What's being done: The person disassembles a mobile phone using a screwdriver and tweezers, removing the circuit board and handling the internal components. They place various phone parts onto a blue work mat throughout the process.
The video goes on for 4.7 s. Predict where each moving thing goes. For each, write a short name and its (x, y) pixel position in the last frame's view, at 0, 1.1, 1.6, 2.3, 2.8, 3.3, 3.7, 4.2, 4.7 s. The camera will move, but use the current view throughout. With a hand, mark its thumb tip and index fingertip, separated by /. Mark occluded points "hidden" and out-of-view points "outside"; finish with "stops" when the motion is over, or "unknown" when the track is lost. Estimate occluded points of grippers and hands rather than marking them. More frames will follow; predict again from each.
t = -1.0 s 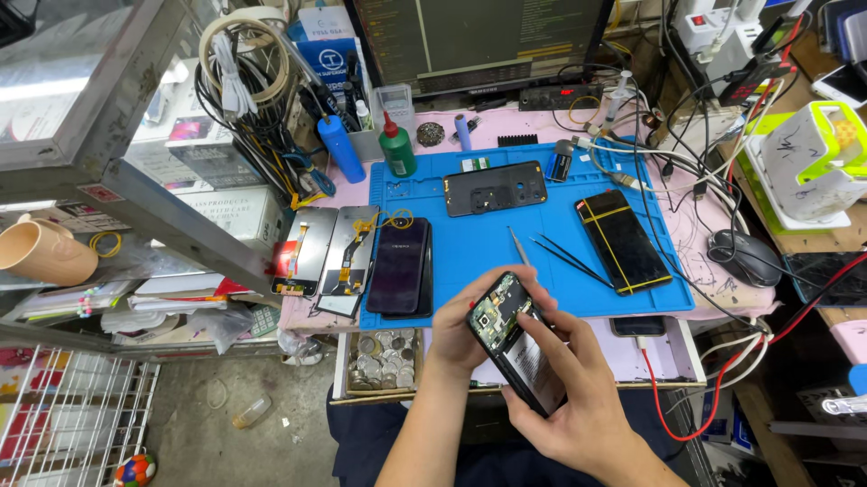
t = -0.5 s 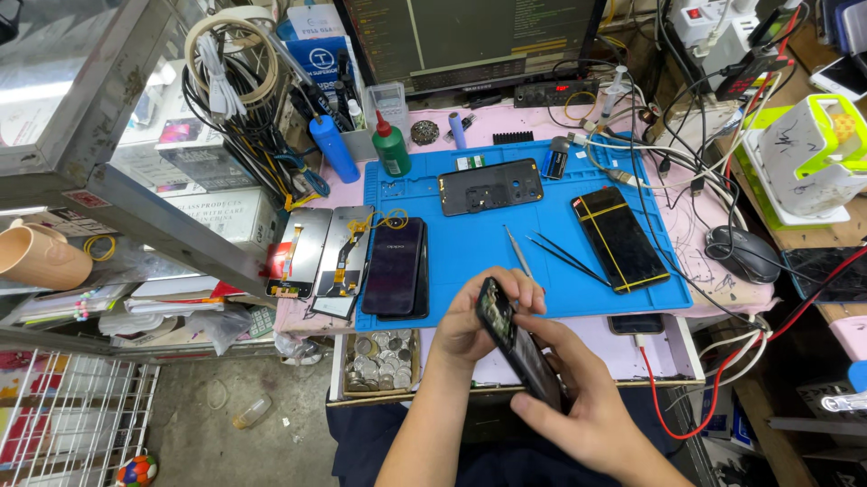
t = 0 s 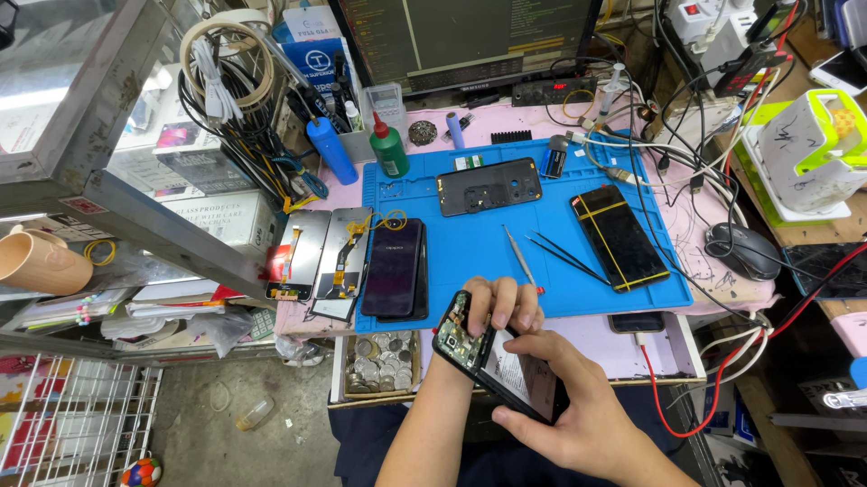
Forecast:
black TECNO phone with open back: (499, 360) (494, 304) stops
left hand: (476, 315)/(472, 336) (489, 254)/(496, 259) (488, 251)/(494, 254) (497, 251)/(502, 253) stops
right hand: (504, 415)/(514, 350) (518, 293)/(517, 296) (517, 291)/(516, 295) (522, 288)/(522, 295) stops

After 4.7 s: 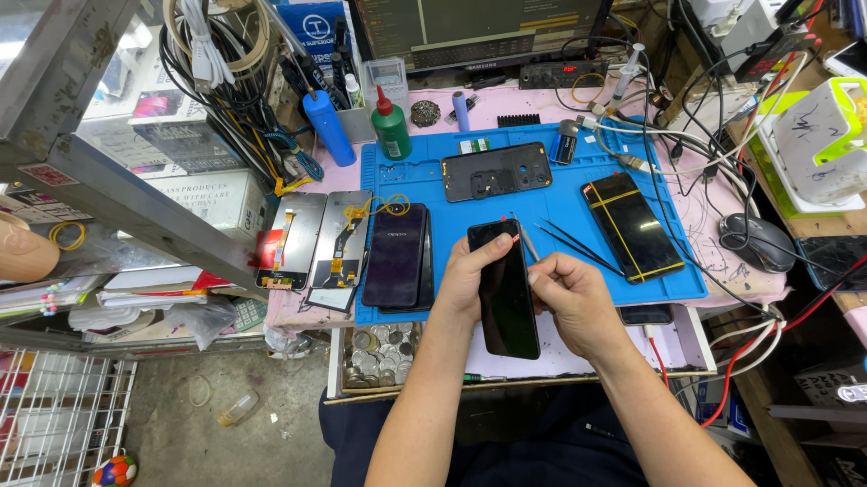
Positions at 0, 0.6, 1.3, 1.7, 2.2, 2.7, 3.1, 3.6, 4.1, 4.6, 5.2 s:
black TECNO phone with open back: (503, 289) (502, 284) (502, 280) (499, 254) (498, 253) (505, 257) stops
small silver screwdriver with red cap: (527, 242) (532, 248) (579, 240) (583, 236) (580, 239) (578, 238) (573, 239) (542, 268) (500, 252) (459, 237) (459, 237)
black tweezers: (578, 245) (578, 245) (578, 245) (578, 245) (578, 245) (578, 245) (566, 241) (545, 273) (491, 251) (445, 233) (445, 233)
left hand: (507, 237)/(508, 237) (486, 239)/(493, 235) (495, 234)/(499, 230) (513, 205)/(507, 198) (500, 227)/(471, 199) (517, 225)/(495, 203) (586, 440)/(587, 435) (532, 283)/(513, 258) (460, 212)/(442, 204) (524, 323)/(520, 310) (508, 405)/(503, 397)
right hand: (532, 273)/(530, 281) (529, 275)/(539, 253) (582, 264)/(585, 248) (590, 263)/(589, 244) (590, 265)/(589, 244) (590, 264)/(589, 239) (576, 259)/(588, 254) (546, 289)/(556, 276) (564, 241)/(571, 223) (570, 232)/(569, 219) (582, 237)/(602, 204)

